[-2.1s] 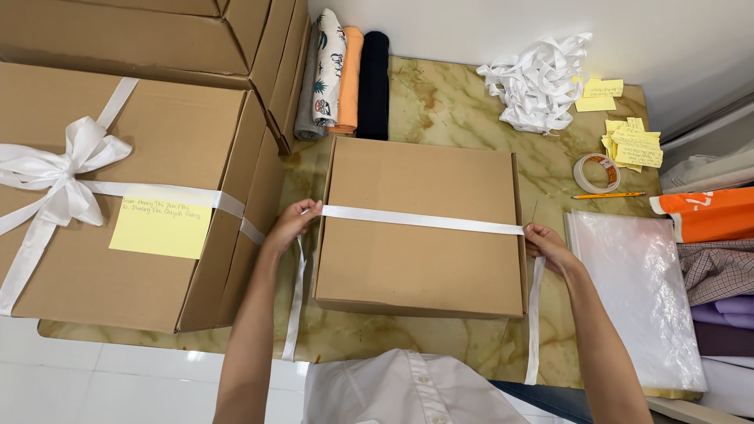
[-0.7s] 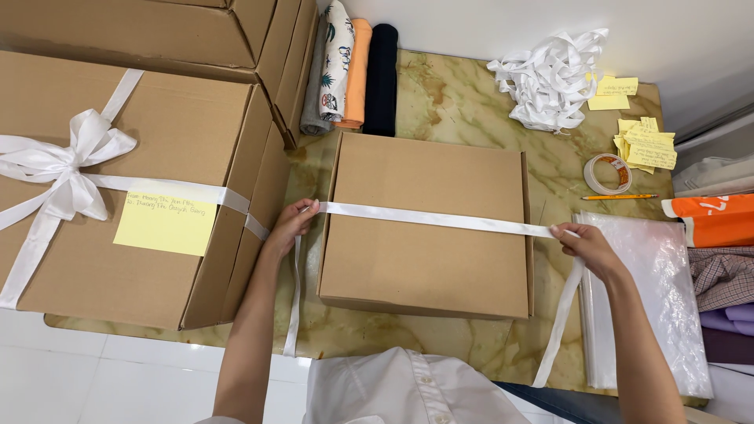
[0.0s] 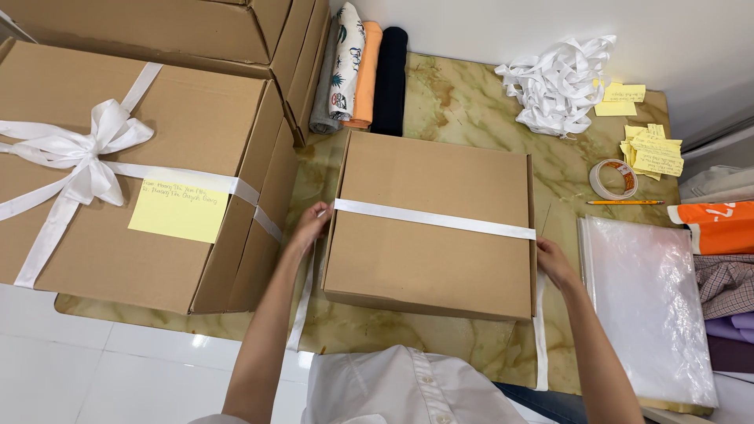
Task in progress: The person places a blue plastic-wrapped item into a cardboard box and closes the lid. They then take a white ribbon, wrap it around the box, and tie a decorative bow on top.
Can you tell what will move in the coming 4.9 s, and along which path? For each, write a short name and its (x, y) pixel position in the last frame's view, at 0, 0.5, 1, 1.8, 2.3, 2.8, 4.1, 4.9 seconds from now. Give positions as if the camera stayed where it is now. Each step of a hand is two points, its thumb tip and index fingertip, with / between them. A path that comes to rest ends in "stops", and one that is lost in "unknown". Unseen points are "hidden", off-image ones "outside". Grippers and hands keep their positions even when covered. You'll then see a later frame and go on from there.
brown cardboard box: (431, 225) (434, 225) (435, 228) (462, 141) (451, 134) stops
white satin ribbon: (434, 219) (435, 218) (439, 200) (529, 242) (484, 221) (457, 207) (437, 184) (441, 181)
left hand: (335, 203)/(333, 210) (335, 212)/(337, 217) (330, 207)/(334, 205) (324, 166)/(330, 174) (356, 169)/(361, 170) (426, 176)/(431, 172) (439, 184)/(443, 179) (442, 175)/(446, 172)
right hand: (520, 236)/(515, 236) (525, 241)/(515, 239) (539, 238)/(526, 236) (554, 184)/(549, 186) (515, 183)/(510, 180) (480, 180)/(476, 175) (460, 172)/(455, 179) (458, 175)/(460, 182)

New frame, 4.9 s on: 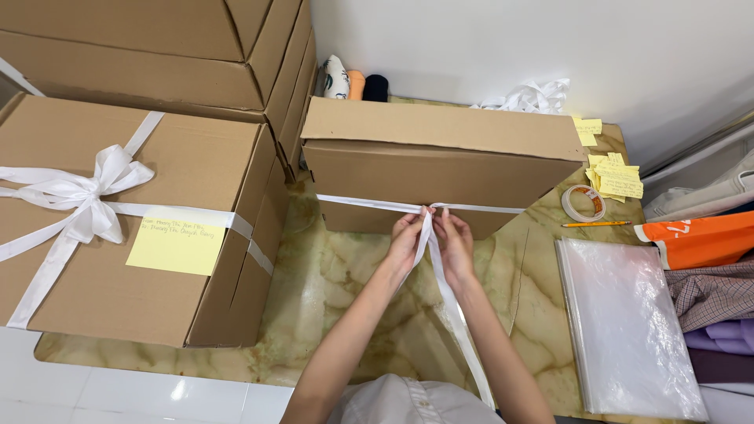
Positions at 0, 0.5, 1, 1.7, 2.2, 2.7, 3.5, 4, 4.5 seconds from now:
left hand: (429, 207)/(432, 205) (432, 198)/(433, 200) (432, 199)/(426, 203) (433, 200)/(429, 206) (433, 203)/(429, 208) (436, 212)/(430, 216) (432, 213)/(426, 213) (435, 213)/(426, 222) (435, 217)/(428, 222)
right hand: (443, 207)/(445, 213) (424, 232)/(434, 221) (451, 269)/(464, 255) outside/(508, 404) (506, 373)/(520, 344) (492, 286)/(493, 264) (429, 215)/(433, 218) (427, 219)/(430, 221) (426, 224)/(432, 223)

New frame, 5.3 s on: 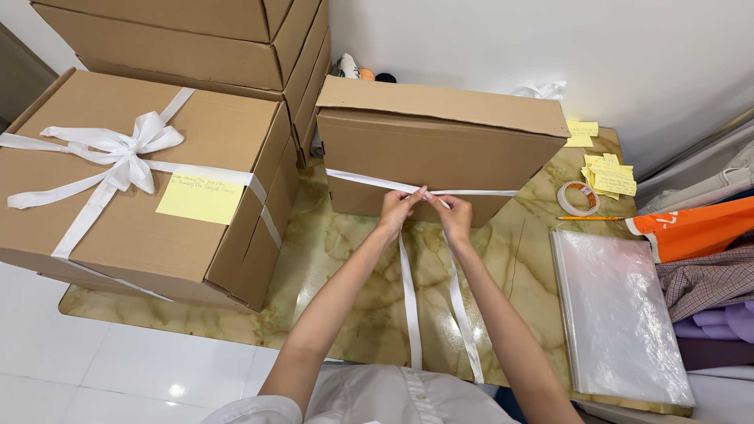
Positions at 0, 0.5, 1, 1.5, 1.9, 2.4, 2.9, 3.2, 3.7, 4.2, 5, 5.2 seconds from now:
left hand: (428, 188)/(425, 194) (424, 190)/(420, 198) (359, 205)/(350, 201) (416, 190)/(412, 196) (409, 191)/(409, 191) (405, 172)/(401, 189) (400, 173)/(395, 160) (392, 198)/(392, 198) (397, 179)/(402, 173) (410, 170)/(412, 155) (446, 122)/(454, 119) (449, 110)/(450, 112)
right hand: (422, 191)/(427, 196) (427, 190)/(428, 196) (429, 189)/(430, 196) (431, 188)/(432, 195) (437, 182)/(436, 190) (435, 186)/(434, 193) stops

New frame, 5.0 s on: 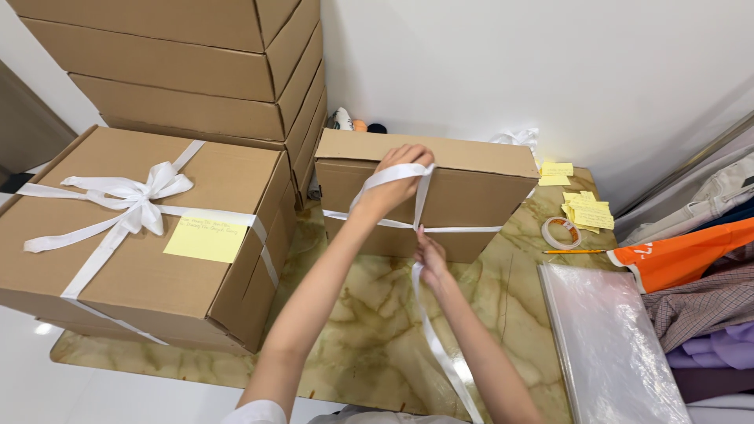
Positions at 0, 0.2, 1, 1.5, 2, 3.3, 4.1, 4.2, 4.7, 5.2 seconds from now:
brown cardboard box: (422, 194) (422, 194) (422, 194) (422, 194) (422, 194) (422, 195) (422, 198) (422, 198) (406, 181) (409, 184)
white satin ribbon: (417, 226) (415, 225) (413, 226) (415, 219) (416, 216) (415, 223) (415, 226) (414, 226) (409, 219) (400, 230)
left hand: (424, 169)/(430, 166) (425, 159)/(426, 160) (432, 152)/(433, 153) (437, 140)/(439, 148) (439, 140)/(440, 148) (433, 164)/(425, 124) (440, 206)/(440, 142) (438, 205)/(438, 149) (414, 189)/(406, 128) (370, 210)/(370, 135)
right hand: (419, 225)/(417, 236) (416, 225)/(413, 237) (408, 257)/(410, 253) (419, 253)/(413, 255) (417, 251)/(410, 248) (411, 254)/(406, 250) (412, 253)/(404, 249) (409, 257)/(404, 249) (426, 272)/(418, 262) (448, 255)/(446, 257)

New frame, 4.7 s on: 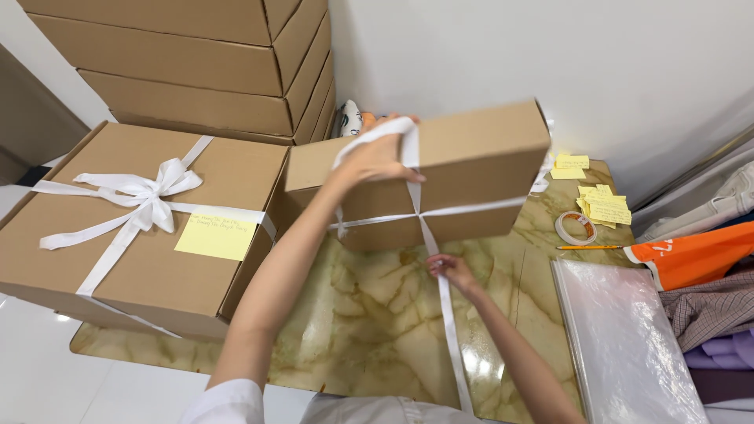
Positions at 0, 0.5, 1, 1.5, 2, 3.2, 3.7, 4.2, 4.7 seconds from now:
brown cardboard box: (418, 177) (420, 180) (419, 214) (423, 222) (428, 253) (424, 273) stops
white satin ribbon: (419, 214) (410, 227) (399, 250) (390, 219) (429, 224) (435, 267) stops
left hand: (426, 185)/(419, 122) (381, 209)/(381, 130) (369, 242)/(379, 157) (400, 257)/(422, 180) (404, 307)/(441, 276) (416, 287)/(416, 289) (421, 236)/(420, 256) (428, 207)/(433, 231) (459, 204)/(429, 183)
right hand: (436, 268)/(427, 258) (459, 251)/(457, 253) (460, 212)/(461, 217) (458, 196)/(461, 204) (451, 197)/(449, 193) (427, 276)/(426, 270) (432, 277)/(427, 271) (433, 277)/(426, 278) (428, 280)/(421, 281)

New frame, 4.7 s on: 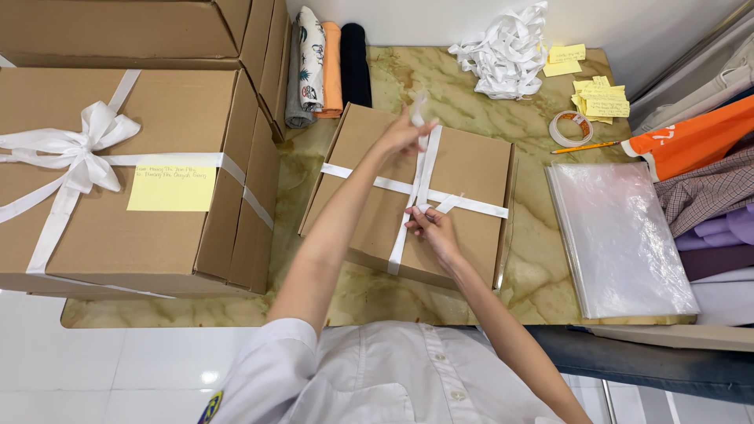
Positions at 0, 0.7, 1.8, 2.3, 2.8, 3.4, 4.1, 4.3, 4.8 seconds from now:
white satin ribbon: (419, 192) (417, 196) (416, 194) (417, 194) (413, 197) (405, 194) (412, 199) (414, 199) (410, 204)
left hand: (440, 120)/(405, 102) (403, 237)/(407, 234) (423, 179)/(424, 180) (425, 185)/(426, 184) (407, 183)/(410, 188) (413, 168)/(412, 160) (398, 175)/(399, 181) (408, 209)/(409, 218) (404, 205)/(405, 208)
right hand: (414, 207)/(407, 210) (418, 207)/(410, 207) (405, 275)/(400, 264) (420, 173)/(422, 179) (410, 191)/(411, 195) (403, 187)/(406, 190) (410, 192)/(408, 198) (414, 191)/(412, 196) (411, 198)/(409, 205)

